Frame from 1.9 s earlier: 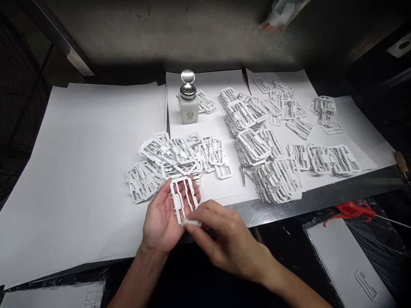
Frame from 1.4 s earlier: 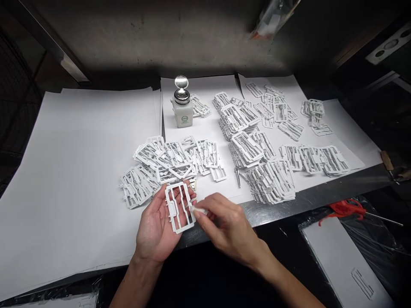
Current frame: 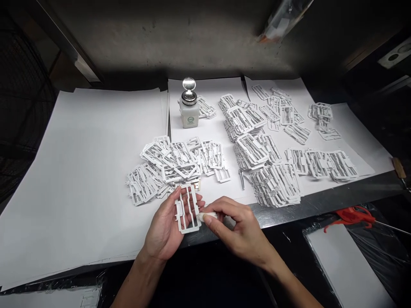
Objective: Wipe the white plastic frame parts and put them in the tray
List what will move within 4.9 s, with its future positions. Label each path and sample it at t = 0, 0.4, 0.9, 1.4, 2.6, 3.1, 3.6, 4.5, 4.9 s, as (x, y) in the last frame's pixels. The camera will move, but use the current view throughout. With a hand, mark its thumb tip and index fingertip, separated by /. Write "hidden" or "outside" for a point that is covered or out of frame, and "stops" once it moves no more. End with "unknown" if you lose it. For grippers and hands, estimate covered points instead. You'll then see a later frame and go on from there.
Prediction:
small white wiping pad: (207, 216) (199, 223) (205, 211) (207, 207) (214, 191) (213, 198) (210, 224) (205, 175) (227, 181)
white plastic frame: (187, 209) (182, 209) (187, 208) (189, 206) (192, 215) (196, 214) (192, 208) (163, 161) (163, 190)
white plastic frame: hidden hidden hidden hidden hidden hidden hidden (183, 156) (195, 185)
left hand: (182, 190)/(192, 190) (176, 190)/(187, 193) (182, 191)/(191, 188) (185, 190)/(193, 187) (188, 193)/(208, 198) (189, 194)/(201, 195) (183, 193)/(198, 191) (187, 158)/(178, 153) (187, 191)/(181, 177)
right hand: (209, 217)/(203, 214) (200, 226)/(194, 226) (206, 214)/(201, 211) (210, 207)/(206, 206) (216, 191)/(212, 191) (212, 198)/(208, 197) (210, 225)/(203, 225) (202, 173)/(200, 171) (227, 179)/(224, 178)

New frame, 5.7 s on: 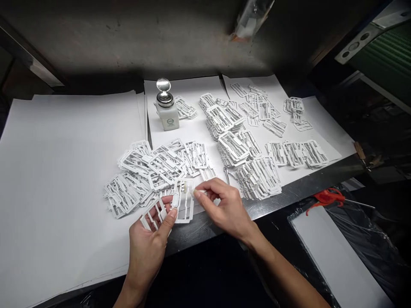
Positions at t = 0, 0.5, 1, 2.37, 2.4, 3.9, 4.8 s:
small white wiping pad: (200, 193) (191, 224) (200, 227) (186, 194) (184, 197) (174, 194) (169, 196)
white plastic frame: (155, 217) (158, 218) (162, 218) (170, 220) (169, 220) (142, 220) (151, 220)
white plastic frame: (183, 201) (184, 198) (183, 209) (169, 214) (169, 214) (143, 219) hidden
white plastic frame: hidden hidden hidden hidden hidden (163, 190) (181, 214)
left hand: (177, 211)/(169, 197) (177, 208)/(170, 195) (166, 199)/(177, 194) (158, 197)/(176, 192) (158, 197)/(175, 191) (151, 199)/(152, 195) (170, 210)/(169, 204)
right hand: (198, 194)/(194, 193) (191, 213)/(192, 222) (193, 227)/(201, 236) (185, 196)/(181, 193) (185, 200)/(181, 196) (170, 181)/(170, 189) (171, 200)/(166, 191)

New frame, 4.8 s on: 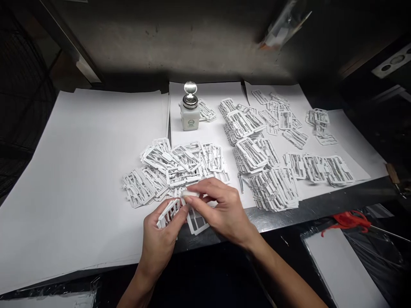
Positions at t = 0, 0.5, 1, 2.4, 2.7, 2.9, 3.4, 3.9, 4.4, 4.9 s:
small white wiping pad: (190, 194) (207, 194) (200, 212) (209, 222) (209, 213) (217, 210) (206, 227) (206, 224) (206, 224) (212, 217)
white plastic frame: (169, 215) (168, 212) (168, 208) (161, 209) (162, 208) (162, 208) (161, 211) (160, 214) (174, 217) (172, 217)
white plastic frame: (197, 214) (195, 208) (193, 203) (188, 200) (188, 200) (188, 201) (188, 201) (188, 202) (192, 197) (189, 198)
left hand: (187, 208)/(186, 202) (185, 204)/(182, 203) (184, 199)/(180, 195) (179, 197)/(173, 205) (178, 199)/(174, 203) (178, 200)/(173, 205) (178, 199)/(173, 203) (178, 202)/(172, 198) (192, 205)/(188, 199) (190, 207)/(185, 201)
right hand: (192, 198)/(187, 189) (204, 196)/(201, 193) (200, 218)/(195, 212) (210, 212)/(208, 220) (213, 214)/(208, 210) (216, 212)/(212, 210) (210, 221)/(204, 224) (210, 218)/(205, 225) (208, 219)/(205, 223) (209, 218)/(206, 215)

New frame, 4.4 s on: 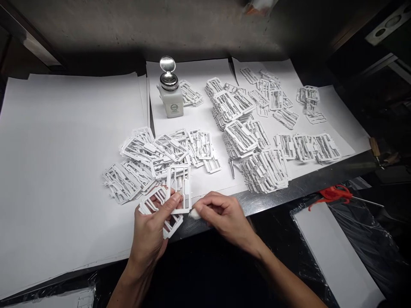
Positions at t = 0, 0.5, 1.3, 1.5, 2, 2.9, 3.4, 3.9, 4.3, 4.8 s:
small white wiping pad: (195, 214) (201, 206) (197, 208) (205, 199) (205, 193) (198, 195) (198, 187) (198, 186) (197, 164) (197, 163)
white plastic frame: (179, 188) (176, 189) (172, 187) (172, 188) (171, 185) (165, 185) (164, 185) (161, 184) (161, 178) (162, 179)
left hand: (179, 196)/(175, 191) (177, 198)/(172, 192) (175, 197)/(170, 192) (174, 196)/(169, 191) (175, 193)/(169, 190) (171, 192)/(163, 190) (170, 192)/(163, 189) (168, 191)/(160, 187) (169, 186)/(161, 182) (170, 187)/(163, 183)
right hand: (197, 208)/(194, 212) (198, 207)/(195, 205) (196, 206)/(192, 205) (201, 199)/(198, 200) (205, 198)/(204, 190) (197, 204)/(196, 194) (200, 192)/(198, 183) (198, 192)/(197, 182) (197, 168)/(196, 162) (198, 165)/(197, 161)

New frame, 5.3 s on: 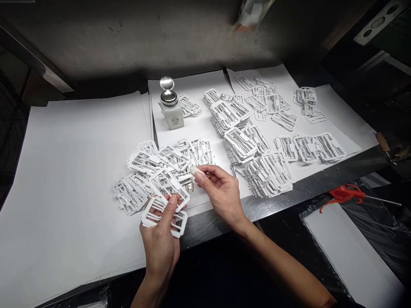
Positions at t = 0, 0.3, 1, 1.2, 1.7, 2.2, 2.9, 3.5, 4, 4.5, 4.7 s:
small white wiping pad: (197, 172) (190, 174) (188, 181) (190, 177) (188, 214) (215, 201) (215, 209) (218, 209) (202, 222) (193, 174) (188, 171)
white plastic frame: (164, 217) (173, 217) (177, 218) (176, 220) (176, 219) (174, 224) (174, 228) (177, 227) (179, 229) (161, 227) (159, 225)
white plastic frame: (170, 189) (185, 193) (193, 201) (193, 202) (189, 198) (189, 207) (192, 214) (196, 215) (179, 230) (162, 227) (160, 225)
left hand: (177, 197)/(168, 189) (187, 201)/(182, 189) (182, 199)/(187, 193) (183, 200)/(190, 193) (178, 198)/(184, 193) (180, 206)/(182, 198) (182, 210)/(188, 200) (174, 198)/(192, 199) (166, 194)/(194, 202) (168, 205)/(176, 201) (169, 203)/(171, 202)
right hand: (199, 175)/(196, 170) (190, 178)/(187, 172) (188, 183)/(184, 179) (190, 178)/(184, 176) (189, 220)/(181, 221) (214, 193)/(213, 198) (204, 193)/(205, 202) (205, 193)/(207, 202) (186, 207)/(188, 218) (188, 163)/(192, 161) (182, 160)/(186, 158)

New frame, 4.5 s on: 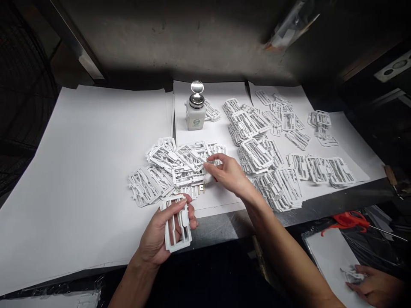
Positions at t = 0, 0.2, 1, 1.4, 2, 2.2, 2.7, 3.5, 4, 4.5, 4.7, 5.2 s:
small white wiping pad: (209, 175) (203, 172) (201, 169) (193, 171) (197, 170) (203, 206) (202, 181) (210, 211) (207, 221) (214, 221) (207, 231) (199, 192)
white plastic frame: (176, 222) (174, 220) (176, 215) (172, 217) (164, 213) (162, 206) (167, 212) (164, 210) (163, 210) (172, 210) (175, 211) (175, 225)
white plastic frame: (177, 222) (175, 220) (176, 215) (173, 217) (165, 213) hidden hidden hidden hidden hidden hidden hidden
white plastic frame: (191, 157) (191, 157) (185, 156) (184, 155) (183, 154) (185, 190) (193, 206) (188, 203) (187, 202) (194, 201) (194, 209) (192, 219)
left hand: (185, 202)/(191, 200) (185, 200)/(186, 199) (186, 196)/(188, 196) (183, 197)/(184, 195) (173, 192)/(175, 189) (173, 190)/(173, 183) (186, 200)/(183, 191) (182, 198)/(176, 190) (180, 197)/(174, 191) (187, 197)/(183, 188) (193, 200)/(186, 190) (183, 205)/(191, 201)
right hand: (206, 165)/(208, 163) (200, 160)/(203, 159) (199, 160)/(200, 161) (188, 162)/(195, 166) (194, 161)/(194, 164) (200, 194)/(199, 193) (199, 186)/(198, 179) (210, 214)/(206, 213) (204, 225)/(199, 223) (206, 219)/(213, 231) (203, 232)/(207, 239) (200, 196)/(195, 188)

